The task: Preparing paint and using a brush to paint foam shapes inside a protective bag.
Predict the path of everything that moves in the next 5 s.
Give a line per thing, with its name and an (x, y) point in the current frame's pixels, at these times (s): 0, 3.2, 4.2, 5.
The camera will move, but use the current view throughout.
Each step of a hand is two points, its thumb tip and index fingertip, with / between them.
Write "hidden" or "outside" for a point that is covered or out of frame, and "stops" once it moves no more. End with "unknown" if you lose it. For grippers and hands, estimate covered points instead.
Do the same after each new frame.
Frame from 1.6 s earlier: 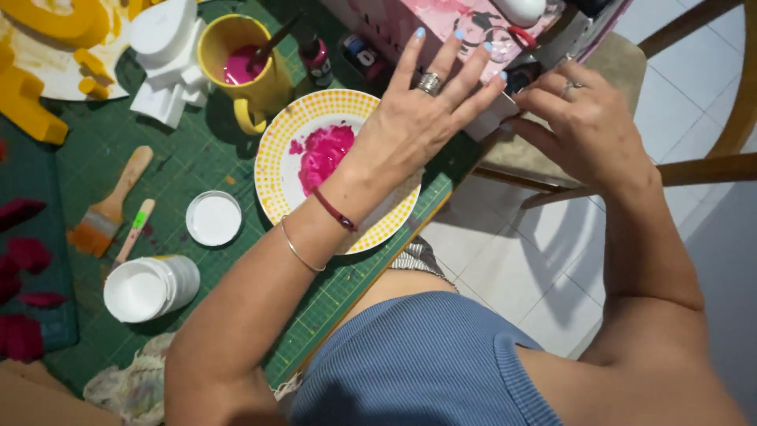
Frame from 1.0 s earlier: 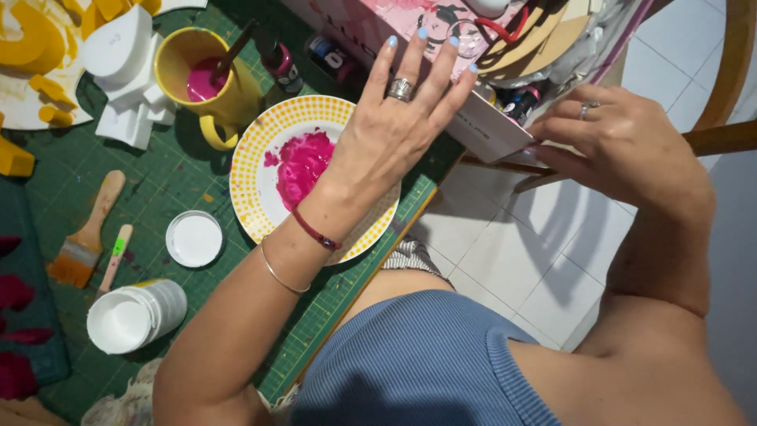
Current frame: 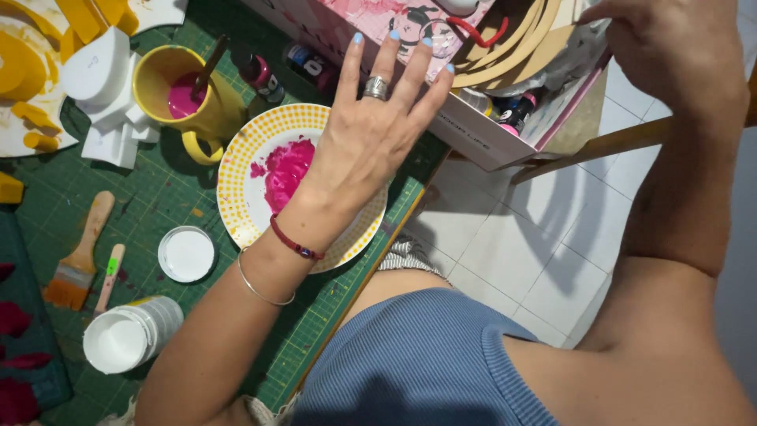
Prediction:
translucent plastic bag: hidden hidden (262, 374) (260, 351)
left hand: (409, 102)/(444, 67) (443, 136)/(475, 75) (251, 387)/(244, 346) (265, 393)/(224, 350)

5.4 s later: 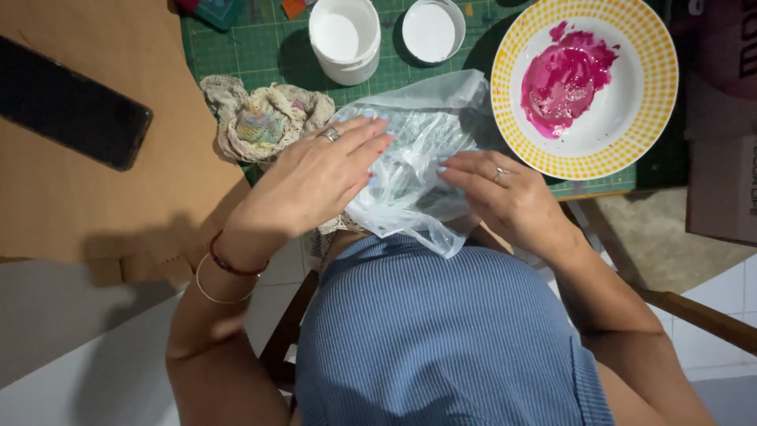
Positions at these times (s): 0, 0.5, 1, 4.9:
white paint jar: (345, 39) (345, 39) (345, 39) (369, 92)
left hand: (364, 179)/(389, 141) (392, 178)/(397, 120) (355, 108)/(314, 50) (369, 128)/(347, 46)
right hand: (463, 188)/(439, 172) (414, 165)/(423, 113) (471, 186)/(459, 160) (539, 24)/(558, 6)

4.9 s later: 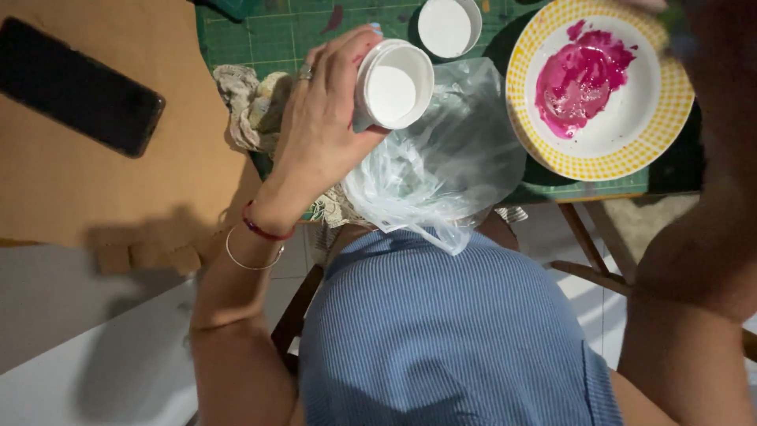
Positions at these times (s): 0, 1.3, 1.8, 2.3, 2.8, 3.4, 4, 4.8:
white paint jar: (390, 85) (404, 98) (405, 100) (408, 104) (409, 103) (408, 101) (407, 100) (403, 94)
small paintbrush with green sticker: hidden (550, 154) (549, 156) (545, 161) (547, 160) (553, 154) (550, 157) (532, 144)
left hand: (387, 122)/(371, 38) (376, 127)/(396, 59) (384, 117)/(401, 59) (381, 120)/(403, 65) (381, 117)/(403, 63) (384, 138)/(398, 59) (377, 115)/(401, 59) (401, 143)/(382, 49)
right hand: (581, 18)/outside (615, 171)/(601, 148) (604, 176)/(595, 149) (602, 180)/(592, 158) (603, 177)/(596, 157) (607, 184)/(602, 156) (607, 182)/(598, 159) (581, 202)/(558, 177)

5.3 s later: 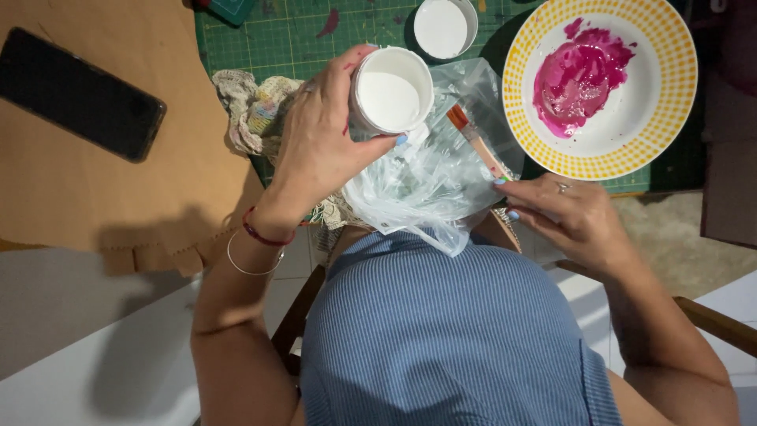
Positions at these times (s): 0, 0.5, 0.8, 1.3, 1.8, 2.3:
white paint jar: (390, 92) (379, 87) (370, 79) (365, 78) (373, 86) (383, 89)
gray jar lid with white inside: (445, 27) (445, 27) (442, 23) outside (393, 42) (394, 72)
left hand: (399, 140)/(365, 52) (392, 134)/(350, 49) (386, 128)/(343, 44) (384, 127)/(341, 44) (398, 126)/(354, 37) (403, 129)/(355, 28)
right hand: (512, 214)/(499, 185) (517, 191)/(510, 158) (444, 49)/outside (422, 14)/outside (412, 74)/(428, 24) (408, 114)/(377, 37)

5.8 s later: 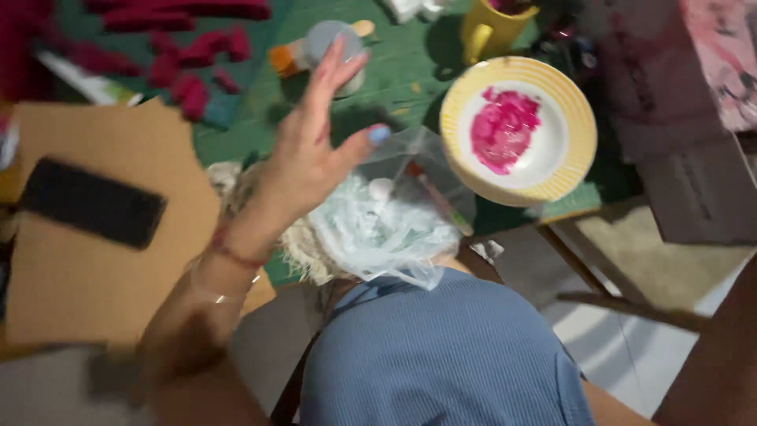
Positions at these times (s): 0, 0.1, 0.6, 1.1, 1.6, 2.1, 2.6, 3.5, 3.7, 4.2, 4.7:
black paint bottle: hidden hidden (410, 172) hidden hidden hidden (407, 120) (410, 134) (408, 136) (414, 137) (411, 126)
left hand: (376, 135)/(339, 47) (379, 132)/(318, 25) (407, 222)/(353, 91) (590, 250)/(549, 40) (537, 173)/(530, 23) (497, 126)/(462, 18) (374, 174)/(369, 165) (377, 174)/(369, 154) (374, 175)/(369, 157) (389, 178)/(376, 172) (371, 168)/(363, 191)

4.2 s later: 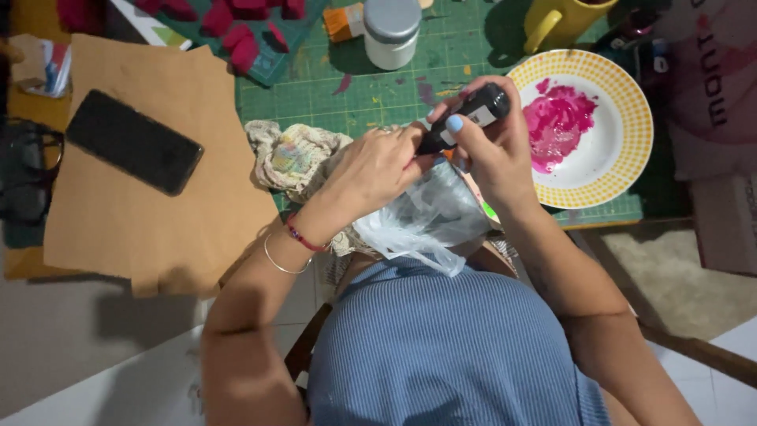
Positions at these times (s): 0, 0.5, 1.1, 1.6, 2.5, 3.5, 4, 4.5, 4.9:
small paintbrush with green sticker: (477, 193) (477, 193) (477, 193) (477, 193) (477, 193) (477, 193) (464, 180) (472, 193) (486, 188)
black paint bottle: (466, 118) (463, 107) (435, 120) (434, 118) (422, 183) (416, 136) (343, 101) stops
left hand: (430, 158)/(417, 150) (412, 146)/(400, 169) (396, 143)/(385, 138) (402, 146)/(394, 129) (389, 160)/(408, 134) (405, 125)/(399, 97) (327, 83)/(324, 78) unknown
right hand: (452, 116)/(467, 98) (448, 117)/(471, 84) (411, 129)/(447, 104) (410, 129)/(439, 101) (421, 192)/(421, 197) (463, 156)/(464, 144) (482, 211)/(479, 186) (513, 213)/(487, 197) (494, 200)/(496, 195)

